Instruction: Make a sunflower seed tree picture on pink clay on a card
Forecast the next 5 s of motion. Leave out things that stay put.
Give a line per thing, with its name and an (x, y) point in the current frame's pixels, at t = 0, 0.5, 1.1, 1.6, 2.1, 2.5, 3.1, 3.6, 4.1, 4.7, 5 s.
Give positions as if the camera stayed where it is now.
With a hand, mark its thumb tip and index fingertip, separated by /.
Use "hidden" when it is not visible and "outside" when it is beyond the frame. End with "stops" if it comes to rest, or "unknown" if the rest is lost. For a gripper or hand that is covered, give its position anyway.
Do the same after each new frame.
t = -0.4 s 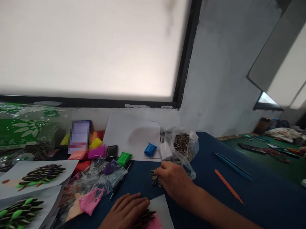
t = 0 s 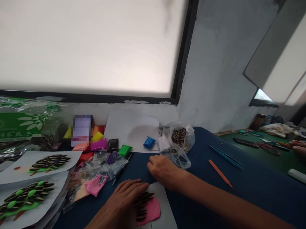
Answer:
striped sunflower seed: hidden hidden hidden hidden hidden hidden (157, 174) (153, 181) (150, 192) (150, 202) (149, 200)
left hand: (144, 219)/(149, 185) outside/(150, 185) outside/(150, 185) outside/(150, 184) outside/(150, 185) outside/(151, 185) outside/(150, 186) (145, 220)/(150, 187) (143, 222)/(150, 187) stops
right hand: (157, 171)/(153, 172) (157, 163)/(153, 166) (165, 176)/(159, 180) (168, 166)/(166, 168) (166, 162)/(164, 165) (165, 164)/(163, 167) (157, 176)/(153, 176) (156, 182)/(150, 184) (154, 188)/(152, 198) (156, 196)/(155, 207) (154, 196)/(153, 205)

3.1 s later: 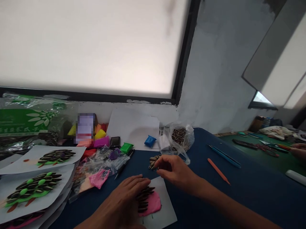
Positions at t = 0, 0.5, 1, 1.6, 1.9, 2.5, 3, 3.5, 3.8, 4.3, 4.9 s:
striped sunflower seed: (157, 169) (154, 175) (151, 185) (151, 194) (150, 193) hidden hidden hidden hidden hidden hidden
left hand: outside/(150, 182) (146, 215)/(150, 183) (144, 215)/(150, 182) (145, 218)/(150, 180) (144, 216)/(150, 181) (143, 208)/(151, 184) (144, 213)/(151, 185) (144, 211)/(151, 185) (145, 218)/(151, 186) (142, 206)/(151, 185) (144, 214)/(151, 183)
right hand: (157, 171)/(154, 172) (156, 176)/(151, 178) (154, 182)/(153, 191) (157, 190)/(155, 199) (155, 190)/(154, 198) (153, 188)/(152, 199) (152, 188)/(152, 199) (152, 188)/(152, 197) (153, 187)/(154, 197) (152, 187)/(154, 197) (156, 167)/(151, 170)

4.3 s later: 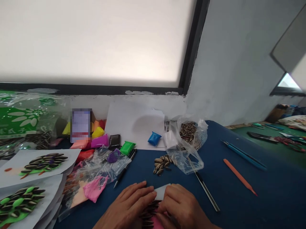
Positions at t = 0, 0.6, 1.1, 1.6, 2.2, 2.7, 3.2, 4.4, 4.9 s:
striped sunflower seed: hidden hidden hidden (164, 195) (161, 209) (159, 209) hidden hidden hidden
left hand: (147, 219)/(156, 195) (150, 228)/(157, 192) (150, 228)/(156, 192) outside/(155, 192) (146, 223)/(157, 193) outside/(159, 193) outside/(159, 201) unknown
right hand: (158, 206)/(161, 216) (162, 172)/(157, 175) (163, 168)/(160, 172) (168, 193)/(166, 200) (165, 203)/(164, 214) (164, 204)/(163, 216) (162, 202)/(164, 216) (171, 196)/(166, 204) (172, 204)/(174, 211)

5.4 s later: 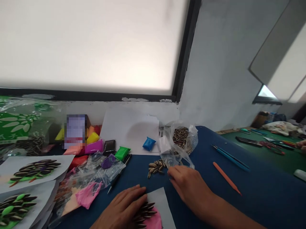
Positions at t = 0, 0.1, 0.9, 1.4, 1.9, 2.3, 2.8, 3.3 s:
striped sunflower seed: hidden hidden hidden (158, 168) (151, 212) (151, 223) (148, 222) (145, 222)
left hand: outside/(151, 195) (141, 226)/(149, 195) outside/(148, 193) outside/(149, 192) outside/(147, 195) outside/(149, 192) outside/(148, 191) outside/(148, 191)
right hand: (174, 177)/(170, 181) (173, 176)/(171, 182) (151, 171)/(149, 174) (163, 167)/(160, 173) (155, 209)/(152, 219) (157, 215)/(153, 227) (154, 211)/(156, 226) (152, 210)/(154, 225)

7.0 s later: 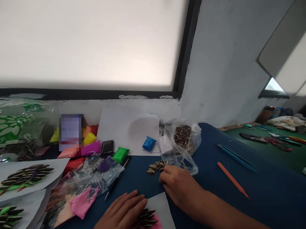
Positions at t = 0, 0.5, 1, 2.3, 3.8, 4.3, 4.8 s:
striped sunflower seed: hidden hidden (168, 195) (161, 216) hidden hidden hidden
right hand: (166, 182)/(163, 189) (167, 179)/(158, 175) (169, 197)/(164, 194) (165, 214)/(155, 218) (156, 173)/(151, 176) (155, 168)/(152, 172) (159, 175)/(155, 178)

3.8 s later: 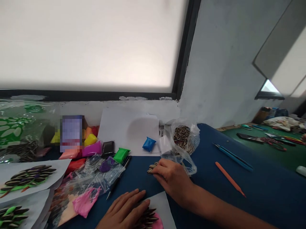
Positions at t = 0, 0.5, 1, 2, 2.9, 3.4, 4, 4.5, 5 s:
striped sunflower seed: hidden hidden hidden (160, 200) (156, 213) (156, 212) (155, 214) stops
right hand: (156, 173)/(152, 176) (155, 168)/(152, 173) (159, 175)/(156, 178) (164, 196)/(160, 205) (164, 211)/(158, 219) (162, 212)/(158, 223) (162, 213)/(160, 226) (162, 213)/(159, 226) (162, 215)/(157, 221)

